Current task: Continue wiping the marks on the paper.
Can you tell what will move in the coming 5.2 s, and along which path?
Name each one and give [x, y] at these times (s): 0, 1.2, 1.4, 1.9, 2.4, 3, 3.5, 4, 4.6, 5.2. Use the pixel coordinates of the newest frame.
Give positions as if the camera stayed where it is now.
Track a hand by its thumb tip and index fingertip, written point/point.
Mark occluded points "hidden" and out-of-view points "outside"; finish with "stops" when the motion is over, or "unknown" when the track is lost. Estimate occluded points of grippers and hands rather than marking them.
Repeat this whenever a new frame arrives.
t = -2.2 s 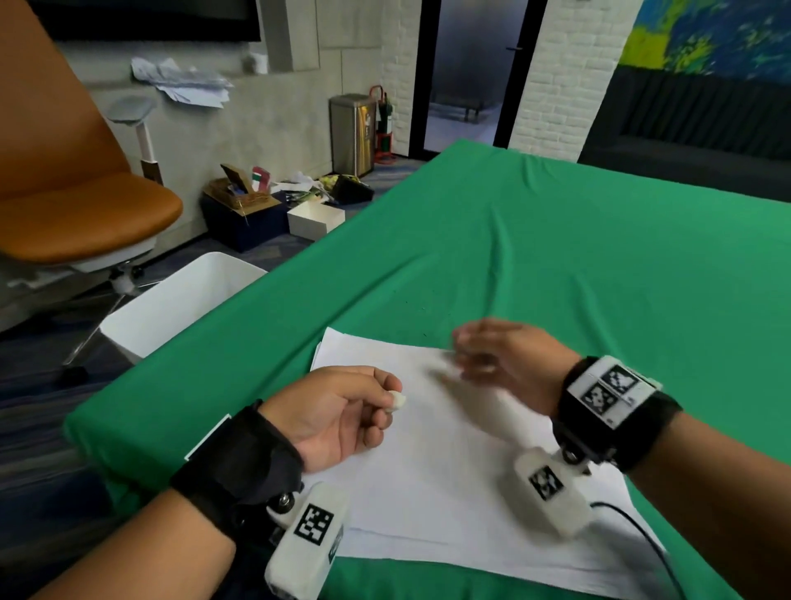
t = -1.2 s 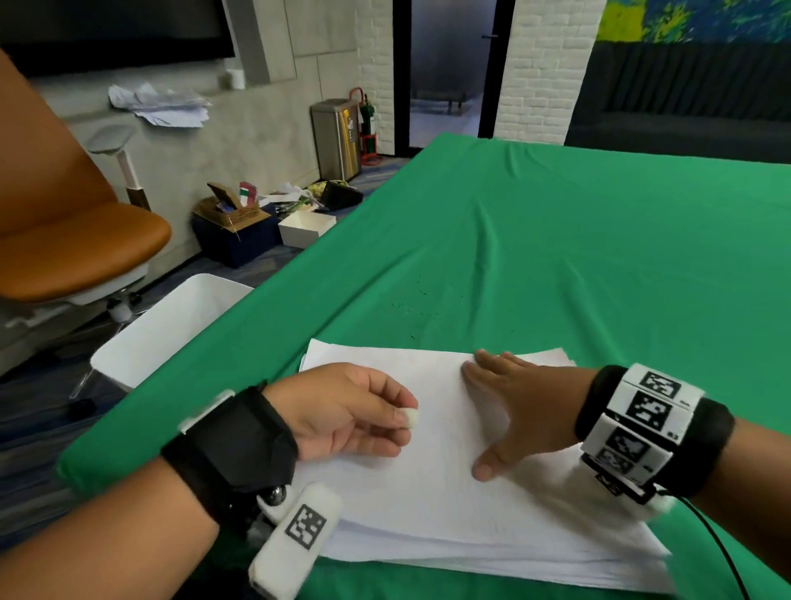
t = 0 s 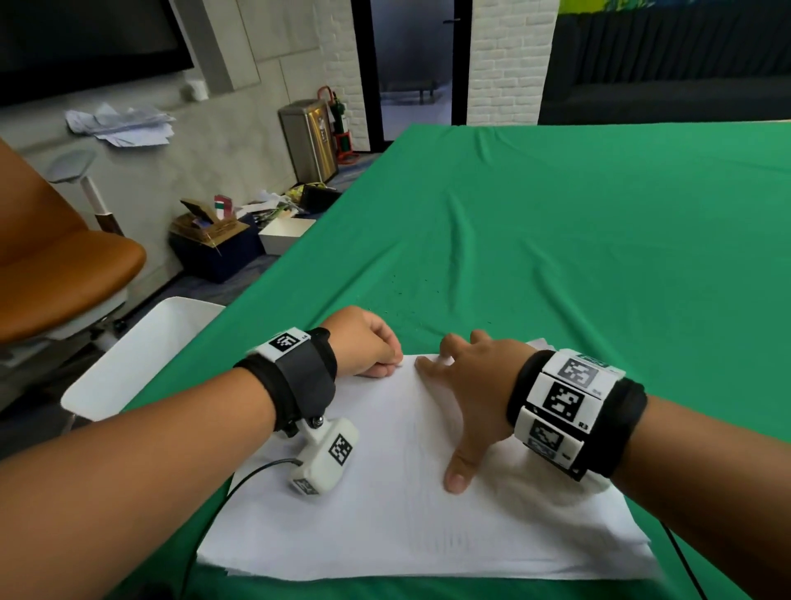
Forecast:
small white eraser: [400, 364] [409, 378] [409, 372] [405, 403] [401, 417] [408, 457] [398, 470] [400, 435] [409, 535] [390, 503]
left hand: [397, 361]/[395, 358] [403, 375]/[408, 374] [406, 369]/[408, 367] [402, 396]/[401, 393] [398, 415]/[399, 407] [405, 451]/[404, 443] [394, 462]/[396, 457] [400, 429]/[400, 426] [406, 519]/[410, 513] [383, 497]/[392, 495]
right hand: [448, 493]/[422, 362] [451, 494]/[419, 359] [452, 492]/[421, 362] [455, 497]/[420, 359] [454, 498]/[420, 357] [450, 502]/[416, 357] stops

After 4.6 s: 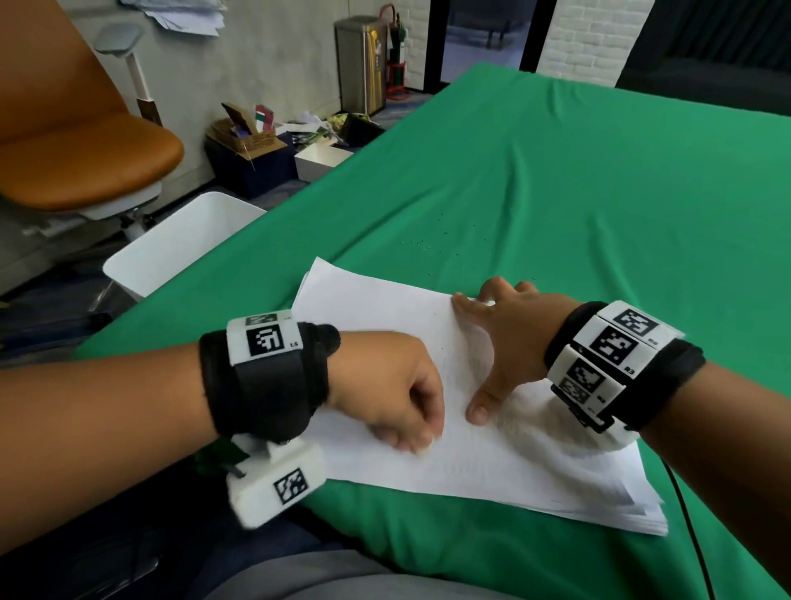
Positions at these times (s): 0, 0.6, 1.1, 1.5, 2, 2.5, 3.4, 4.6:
small white eraser: [425, 449] [413, 418] [338, 341] [346, 341] [347, 344] [348, 342] [328, 332] [344, 343]
left hand: [425, 435]/[429, 431] [406, 411]/[416, 411] [342, 340]/[346, 340] [341, 339]/[351, 343] [345, 341]/[353, 343] [343, 341]/[354, 343] [333, 296]/[323, 334] [356, 322]/[348, 346]
right hand: [464, 433]/[449, 297] [467, 432]/[453, 297] [466, 432]/[478, 331] [444, 463]/[415, 443] [412, 414]/[399, 417] [410, 398]/[376, 402] [385, 387]/[357, 381] [473, 361]/[467, 307]

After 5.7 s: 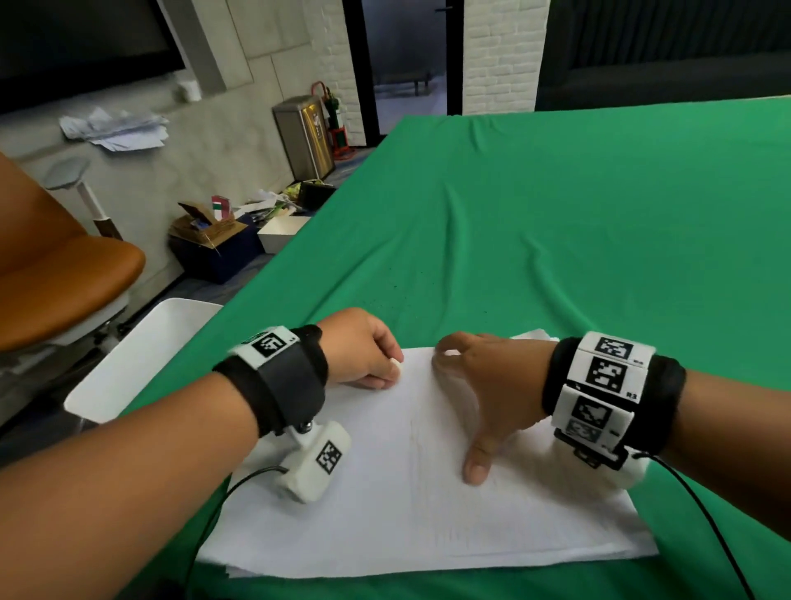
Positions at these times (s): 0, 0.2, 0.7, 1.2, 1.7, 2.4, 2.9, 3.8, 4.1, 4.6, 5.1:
small white eraser: [395, 365] [403, 346] [400, 376] [398, 360] [406, 354] [409, 362] [409, 378] [418, 395] [395, 284] [406, 414] [409, 466]
left hand: [397, 377]/[398, 365] [404, 354]/[403, 347] [399, 379]/[401, 375] [393, 368]/[395, 364] [405, 355]/[401, 350] [407, 372]/[403, 365] [407, 387]/[408, 382] [418, 394]/[421, 412] [394, 290]/[396, 289] [401, 420]/[403, 419] [406, 458]/[407, 456]
right hand: [467, 479]/[442, 361] [467, 489]/[433, 357] [470, 486]/[433, 357] [472, 484]/[432, 359] [473, 484]/[431, 357] [472, 486]/[432, 357] [474, 485]/[434, 358] [473, 486]/[436, 349] [470, 487]/[434, 350] [465, 504]/[432, 352] [468, 507]/[431, 351]

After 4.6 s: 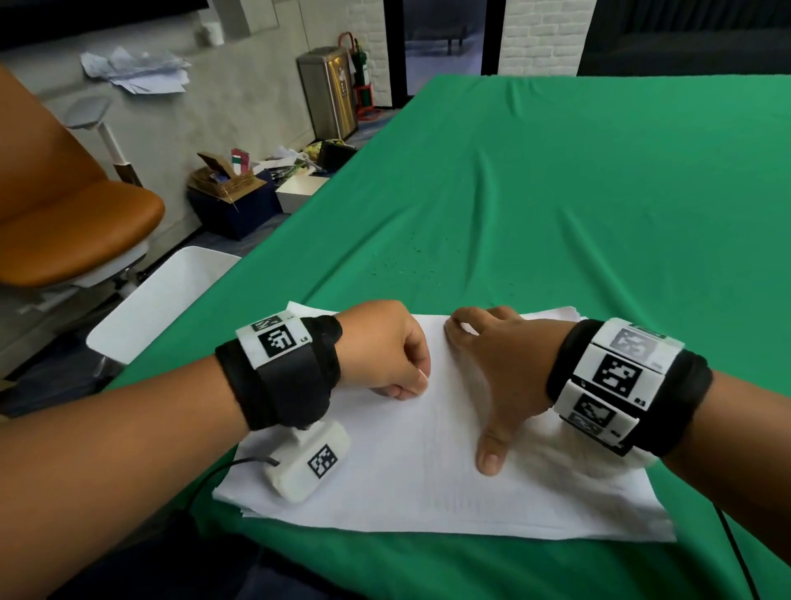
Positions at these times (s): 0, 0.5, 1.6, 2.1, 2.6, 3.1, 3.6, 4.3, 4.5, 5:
small white eraser: [423, 380] [423, 430] [426, 489] [431, 459] [410, 457] [425, 490] [402, 403] [453, 496] [392, 294] [383, 298]
left hand: [417, 386]/[419, 384] [421, 422]/[421, 420] [426, 492]/[425, 484] [431, 459]/[430, 454] [412, 455]/[413, 448] [428, 493]/[429, 486] [403, 395]/[405, 397] [458, 495]/[464, 514] [397, 304]/[407, 303] [388, 306]/[395, 307]

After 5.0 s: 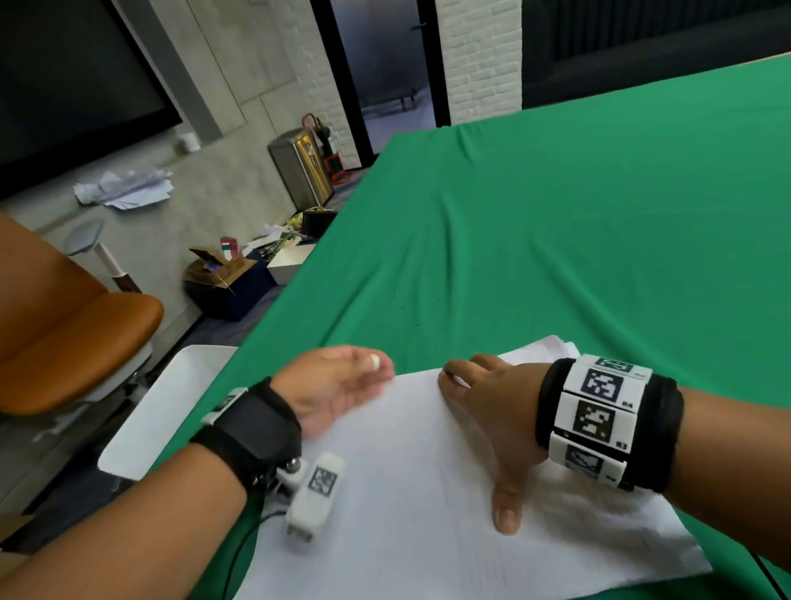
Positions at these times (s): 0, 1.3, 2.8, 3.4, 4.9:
small white eraser: [373, 362] [431, 376] [431, 393] [430, 414] [447, 518]
left hand: [380, 370]/[387, 368] [429, 371]/[428, 372] [427, 389]/[430, 399] [425, 414]/[425, 414] [444, 506]/[444, 501]
right hand: [494, 519]/[448, 367] [486, 441]/[456, 386] [506, 506]/[444, 367] [507, 517]/[446, 365] [509, 527]/[444, 364]

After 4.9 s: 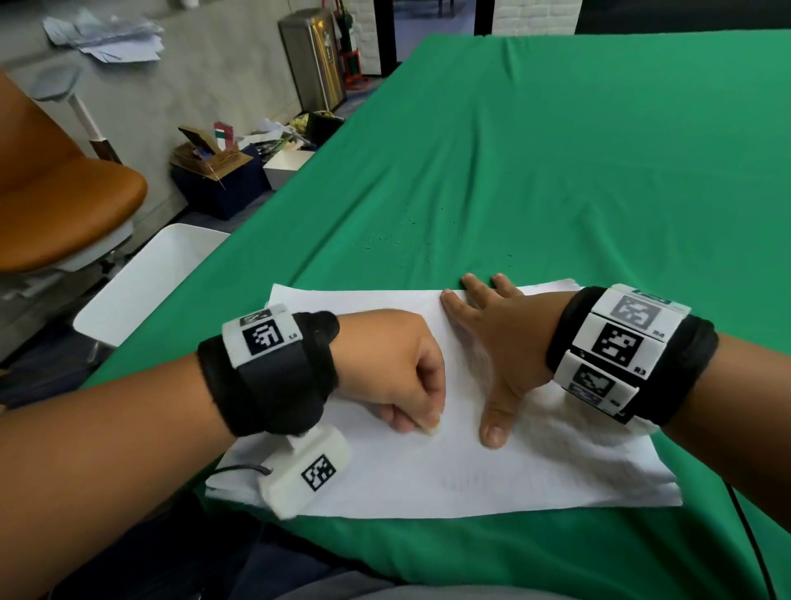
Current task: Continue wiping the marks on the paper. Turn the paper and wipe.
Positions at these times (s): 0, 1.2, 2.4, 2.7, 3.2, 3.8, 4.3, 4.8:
small white eraser: [433, 427] [439, 467] [333, 362] [334, 365] [343, 369] [342, 371] [341, 373] [332, 370]
left hand: [432, 416]/[433, 411] [441, 470]/[439, 463] [336, 368]/[349, 368] [343, 374]/[349, 373] [352, 377]/[360, 374] [352, 380]/[357, 374] [350, 380]/[357, 375] [340, 378]/[350, 374]
right hand: [490, 444]/[451, 287] [485, 443]/[447, 287] [421, 425]/[430, 430] [416, 315]/[414, 314] [428, 256]/[432, 254] [379, 316]/[360, 308] [433, 312]/[414, 318] [496, 372]/[465, 305]

